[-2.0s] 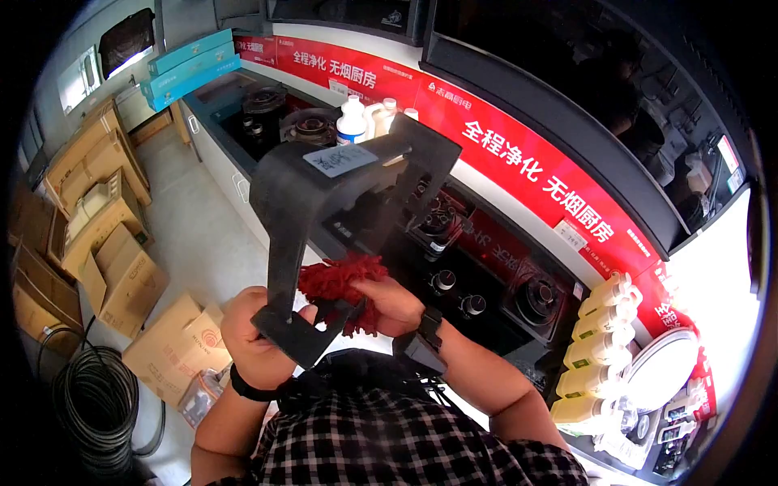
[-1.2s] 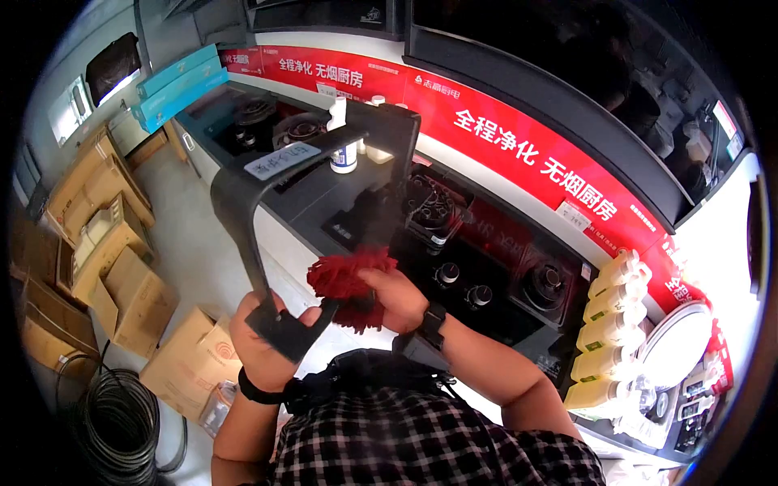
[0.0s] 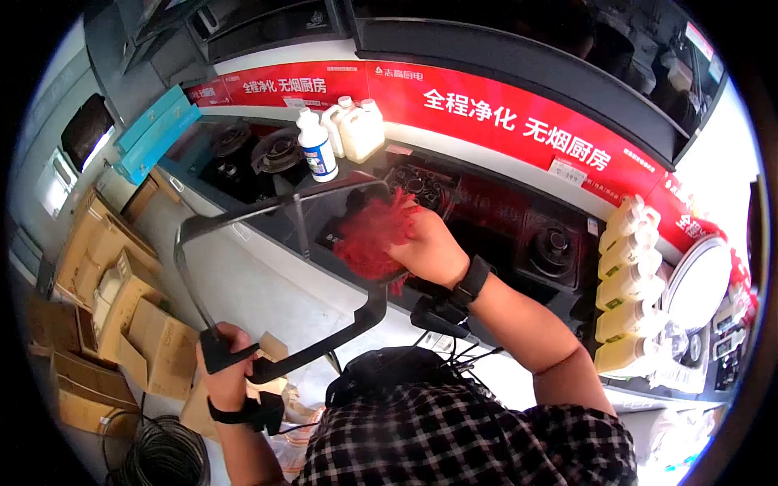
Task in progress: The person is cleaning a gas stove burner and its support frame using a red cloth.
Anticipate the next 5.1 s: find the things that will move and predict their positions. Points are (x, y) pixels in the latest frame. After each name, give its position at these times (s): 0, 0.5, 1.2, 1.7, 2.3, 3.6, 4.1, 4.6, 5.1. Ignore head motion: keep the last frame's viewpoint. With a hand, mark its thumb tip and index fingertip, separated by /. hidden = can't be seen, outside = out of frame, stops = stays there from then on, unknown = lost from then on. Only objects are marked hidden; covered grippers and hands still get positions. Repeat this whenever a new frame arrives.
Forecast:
black metal burner support frame: (289, 270) (274, 258) (275, 261) (269, 248) (298, 262) (267, 264) (329, 297) (304, 288) (282, 276)
red shaggy cloth: (377, 233) (418, 206) (406, 239) (375, 241) (361, 249) (407, 254) (405, 274) (402, 258) (404, 242)
left hand: (243, 334)/(242, 341) (227, 336)/(230, 341) (243, 341)/(243, 355) (242, 332)/(239, 340) (286, 340)/(270, 349) (233, 342)/(231, 351) (281, 375)/(255, 375) (261, 364)/(250, 372) (225, 358)/(236, 353)
right hand: (385, 244)/(371, 220) (435, 191)/(408, 183) (412, 225)/(400, 209) (368, 257)/(369, 219) (360, 233)/(353, 228) (417, 244)/(388, 226) (416, 264)/(386, 219) (399, 251)/(383, 222) (404, 225)/(386, 218)

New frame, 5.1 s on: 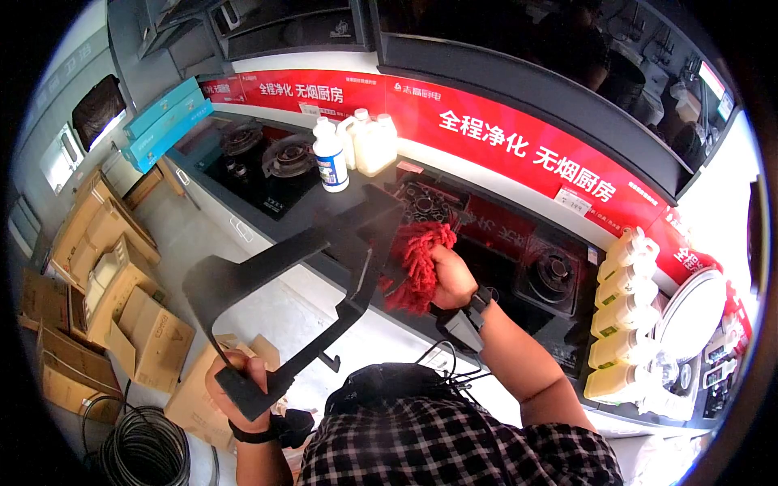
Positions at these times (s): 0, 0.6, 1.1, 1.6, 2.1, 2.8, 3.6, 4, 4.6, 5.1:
black metal burner support frame: (298, 286) (279, 260) (274, 256) (300, 241) (306, 259) (305, 321) (299, 285) (305, 285) (311, 290) (314, 300)
red shaggy cloth: (417, 261) (383, 294) (363, 303) (387, 275) (400, 256) (412, 273) (462, 268) (430, 278) (430, 286) (443, 289)
left hand: (234, 362)/(245, 358) (241, 352)/(240, 359) (246, 357)/(248, 361) (309, 362)/(233, 295) (245, 366)/(188, 326) (267, 391)/(259, 404) (251, 361)/(248, 366) (233, 370)/(239, 363) (257, 378)/(248, 375) (272, 387)/(257, 382)
right hand: (418, 244)/(401, 236) (396, 279)/(371, 269) (372, 299)/(342, 274) (386, 262)/(377, 250) (395, 251)/(394, 229) (399, 284)/(391, 257) (464, 272)/(463, 235) (427, 282)/(430, 243) (439, 273)/(422, 262) (438, 290)/(427, 265)

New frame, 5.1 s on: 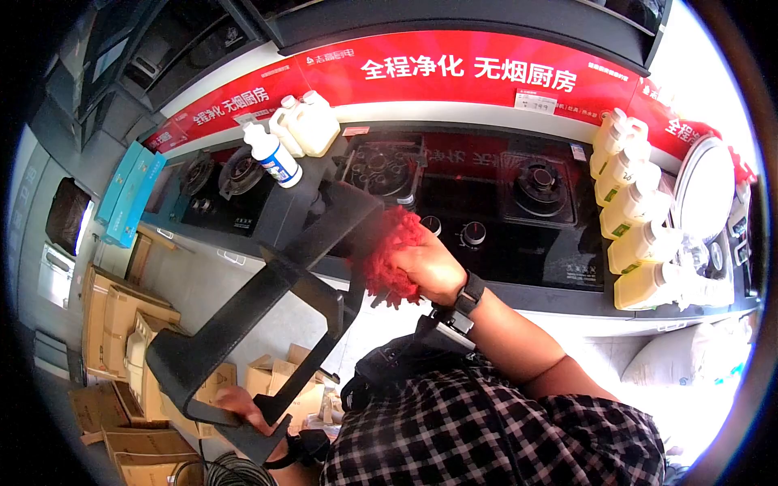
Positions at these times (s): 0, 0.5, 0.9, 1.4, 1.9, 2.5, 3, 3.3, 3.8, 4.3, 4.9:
black metal burner support frame: (267, 310) (252, 298) (281, 297) (271, 290) (241, 268) (248, 276) (241, 281) (241, 288) (263, 291) (267, 297) (258, 277)
red shaggy cloth: (389, 253) (403, 222) (356, 246) (390, 227) (367, 260) (339, 277) (353, 281) (380, 258) (372, 272) (364, 279) (314, 325)
left hand: (254, 407)/(246, 405) (235, 392)/(231, 388) (260, 382)/(249, 381) (245, 373)/(246, 377) (227, 369)/(224, 366) (248, 367)/(237, 378) (240, 365)/(230, 372) (247, 372)/(234, 385) (270, 375)/(251, 383) (272, 381)/(247, 390) (252, 366)/(243, 378)
right hand: (381, 257)/(364, 232) (403, 230)/(405, 183) (362, 261)/(365, 204) (369, 240)/(363, 209) (355, 281)/(340, 216) (338, 272)/(325, 250) (358, 287)/(336, 233) (377, 251)/(385, 205) (370, 258)/(352, 244) (341, 267)/(335, 251) (308, 302)/(294, 307)

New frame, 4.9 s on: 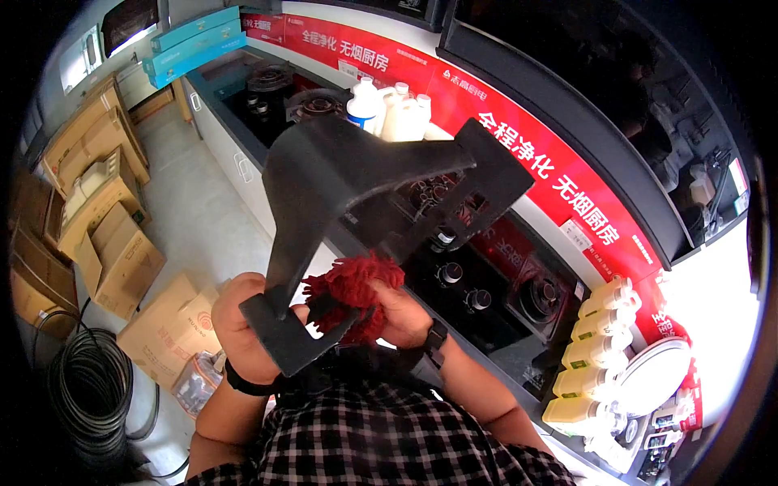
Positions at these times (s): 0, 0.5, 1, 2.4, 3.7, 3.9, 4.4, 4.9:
black metal burner support frame: (374, 225) (360, 213) (346, 218) (391, 195) (324, 249) (326, 250) (320, 254) (285, 220)
red shaggy cloth: (353, 294) (392, 269) (414, 275) (444, 253) (449, 238) (450, 239) (449, 243) (496, 247)
left hand: (297, 300)/(274, 306) (269, 285)/(273, 303) (277, 294)/(260, 307) (291, 356)/(192, 229) (267, 325)/(244, 323) (266, 330)/(247, 319) (264, 326)/(247, 326) (199, 293)/(209, 302)
right hand: (368, 272)/(339, 266) (394, 261)/(400, 248) (418, 289)/(414, 246) (453, 236)/(452, 222) (437, 239)/(439, 222) (437, 241)/(438, 230) (433, 249)/(437, 224) (496, 250)/(497, 205)

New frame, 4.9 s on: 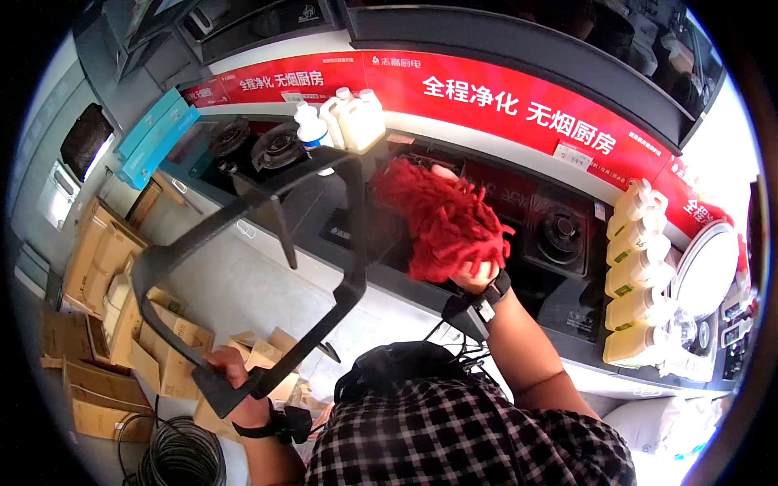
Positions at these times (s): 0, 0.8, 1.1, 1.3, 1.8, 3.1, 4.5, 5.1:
black metal burner support frame: (258, 273) (314, 264) (306, 256) (293, 249) (270, 252) (251, 251) (265, 253) (310, 230)
red shaggy cloth: (447, 221) (384, 251) (376, 255) (364, 276) (390, 281) (358, 297) (371, 285) (413, 253)
left hand: (211, 358)/(223, 362) (295, 349)/(272, 352) (287, 337)/(269, 343) (278, 331)/(263, 336) (269, 335)/(251, 339) (264, 341)/(252, 350) (268, 339)/(258, 343) (287, 357)/(229, 283)
right hand: (443, 226)/(434, 176) (390, 232)/(406, 212) (375, 253)/(377, 234) (361, 270)/(357, 251) (395, 276)/(378, 259) (365, 274)/(340, 278) (370, 267)/(345, 253) (405, 239)/(400, 227)

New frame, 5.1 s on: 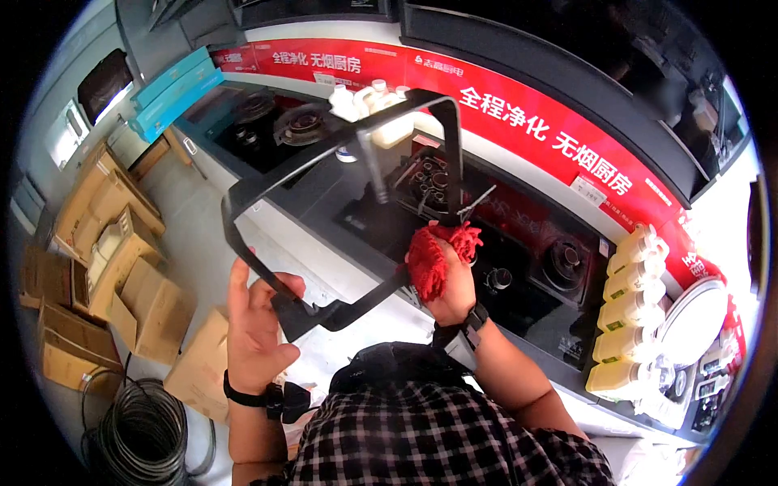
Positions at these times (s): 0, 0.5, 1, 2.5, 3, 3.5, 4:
black metal burner support frame: (353, 213) (443, 203) (572, 247) (571, 260) (570, 256) stops
red shaggy cloth: (438, 255) (512, 271) (585, 320) (618, 275) (579, 271) (587, 236) (579, 252)
left hand: (307, 341)/(254, 253) (389, 296)/(350, 222) (540, 258)/(536, 218) (546, 247)/(542, 231) (532, 250)/(538, 219) (449, 266)/(456, 247) (416, 279)/(426, 250)
right hand: (433, 240)/(429, 227) (513, 256)/(512, 234) (591, 311)/(597, 293) (617, 268)/(625, 256) (581, 278)/(581, 266) (587, 238)/(590, 222) (589, 255)/(579, 243)

